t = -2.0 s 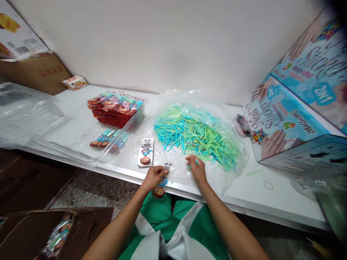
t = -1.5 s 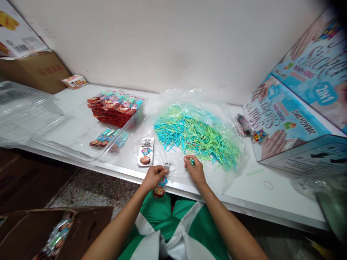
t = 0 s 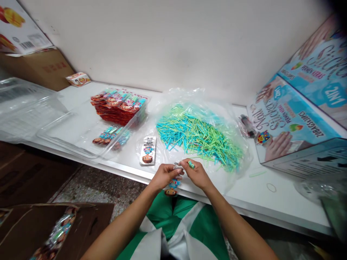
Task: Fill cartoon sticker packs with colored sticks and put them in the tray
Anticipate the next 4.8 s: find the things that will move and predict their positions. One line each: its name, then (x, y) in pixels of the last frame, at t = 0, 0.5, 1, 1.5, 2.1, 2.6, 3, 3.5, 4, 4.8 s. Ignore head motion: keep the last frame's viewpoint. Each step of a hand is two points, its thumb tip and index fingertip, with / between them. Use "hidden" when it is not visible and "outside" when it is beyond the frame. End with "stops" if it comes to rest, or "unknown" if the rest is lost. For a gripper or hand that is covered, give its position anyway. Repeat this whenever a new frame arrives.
cartoon sticker pack: (173, 183) (173, 183) (172, 184) (174, 174) (177, 185) (179, 195) (175, 187) (176, 189) (178, 192) (179, 195)
bunch of green and blue sticks: (191, 165) (193, 164) (193, 166) (186, 171) (185, 174) (186, 178) (177, 165) (179, 167) (181, 169) (183, 174)
left hand: (182, 171)/(183, 172) (182, 171)/(183, 171) (181, 170)/(180, 174) (181, 171)/(179, 173) (178, 177)/(182, 175) (187, 181)/(188, 185) (181, 168)/(185, 173) (182, 169)/(186, 173) (183, 172)/(188, 176) (184, 174)/(190, 179)
right hand: (184, 162)/(181, 166) (183, 165)/(182, 168) (186, 169)/(180, 161) (188, 176)/(179, 159) (189, 178)/(180, 151) (178, 164)/(175, 158) (186, 153)/(181, 156) (185, 165)/(183, 165) stops

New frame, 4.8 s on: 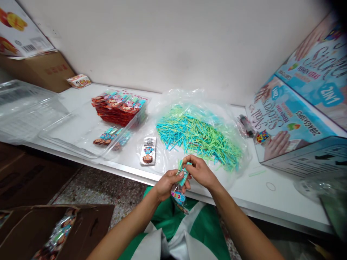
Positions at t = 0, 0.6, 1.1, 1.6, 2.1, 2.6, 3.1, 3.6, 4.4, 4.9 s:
cartoon sticker pack: (179, 194) (178, 194) (177, 195) (177, 194) (177, 191) (175, 178) (173, 167) (175, 162) (95, 132) (98, 134)
bunch of green and blue sticks: (183, 173) (184, 174) (184, 174) (183, 173) (182, 174) (177, 164) (174, 165) (175, 160) (101, 126) hidden
left hand: (184, 173)/(190, 178) (184, 174)/(191, 179) (184, 173)/(190, 179) (186, 174)/(190, 178) (185, 175)/(187, 179) (179, 168)/(184, 167) (180, 174)/(180, 158) (175, 168)/(176, 164) (102, 129)/(96, 126) (92, 110)/(91, 110)
right hand: (185, 166)/(183, 163) (183, 167)/(183, 167) (184, 167)/(183, 167) (185, 168)/(183, 168) (182, 164)/(179, 163) (188, 161)/(187, 158) (186, 162)/(184, 162) (186, 155)/(183, 155) (189, 151)/(188, 150) (189, 149)/(185, 146)

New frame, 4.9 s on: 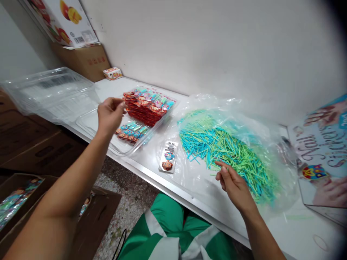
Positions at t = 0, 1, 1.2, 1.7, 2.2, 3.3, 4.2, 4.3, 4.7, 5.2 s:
cartoon sticker pack: (169, 157) (181, 173) (184, 177) (197, 190) (193, 187) (206, 197) (204, 200) (203, 200) (203, 201) (198, 201)
right hand: (222, 169)/(216, 163) (222, 188)/(216, 184) (211, 186)/(206, 178) (252, 184)/(253, 181) (311, 181)/(301, 183) unknown

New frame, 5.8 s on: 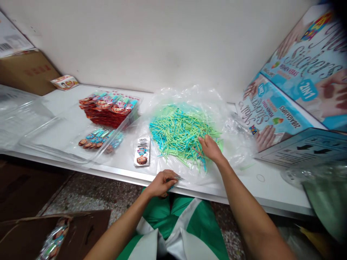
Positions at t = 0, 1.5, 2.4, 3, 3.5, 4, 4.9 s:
cartoon sticker pack: (171, 181) (160, 178) (165, 159) (167, 176) (168, 171) (169, 172) hidden
bunch of mostly green sticks: hidden (179, 161) (186, 160) (185, 159) (181, 161) (178, 169) (178, 176)
left hand: (178, 182)/(182, 179) (165, 171)/(167, 169) (172, 152)/(172, 152) (174, 163)/(175, 165) (176, 168)/(174, 171) (173, 172)/(174, 171) (178, 180)/(179, 178)
right hand: (198, 138)/(201, 143) (177, 163)/(175, 161) (184, 161)/(181, 164) (183, 163)/(184, 165) (181, 168)/(178, 162) (180, 175)/(175, 166) (183, 180)/(171, 163)

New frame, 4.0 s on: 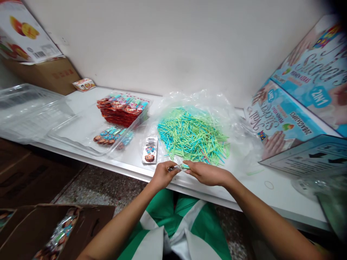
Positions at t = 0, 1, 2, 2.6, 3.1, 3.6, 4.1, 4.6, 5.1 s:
cartoon sticker pack: (176, 169) hidden (177, 192) (178, 193) (178, 193) (178, 193) (178, 193) (178, 191) (176, 175)
left hand: (180, 169)/(181, 169) (184, 178)/(185, 176) (185, 168)/(187, 173) (186, 168)/(188, 174) (186, 168)/(187, 174) (185, 168)/(186, 174) (186, 170)/(187, 174) (185, 170)/(187, 176) (178, 165)/(182, 166)
right hand: (186, 173)/(181, 165) (189, 178)/(178, 162) (189, 163)/(186, 163) (188, 163)/(187, 162) (187, 162)/(185, 163) (188, 162)/(185, 157) (189, 164)/(187, 161) (187, 162)/(187, 164) (185, 163)/(183, 166)

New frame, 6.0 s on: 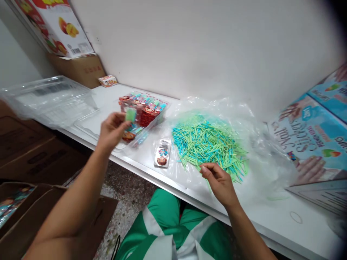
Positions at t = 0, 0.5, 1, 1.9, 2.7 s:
cartoon sticker pack: (130, 124) (113, 124) (120, 127) (121, 130) hidden
bunch of mostly green sticks: (131, 116) (119, 118) (124, 123) hidden hidden
left hand: (133, 123)/(129, 118) (122, 120)/(115, 115) (118, 110)/(116, 107) (120, 132)/(122, 128) (139, 136)/(133, 126)
right hand: (203, 169)/(201, 168) (200, 164)/(198, 163) (192, 165)/(190, 166) (189, 162)/(186, 164) (188, 165)/(185, 166)

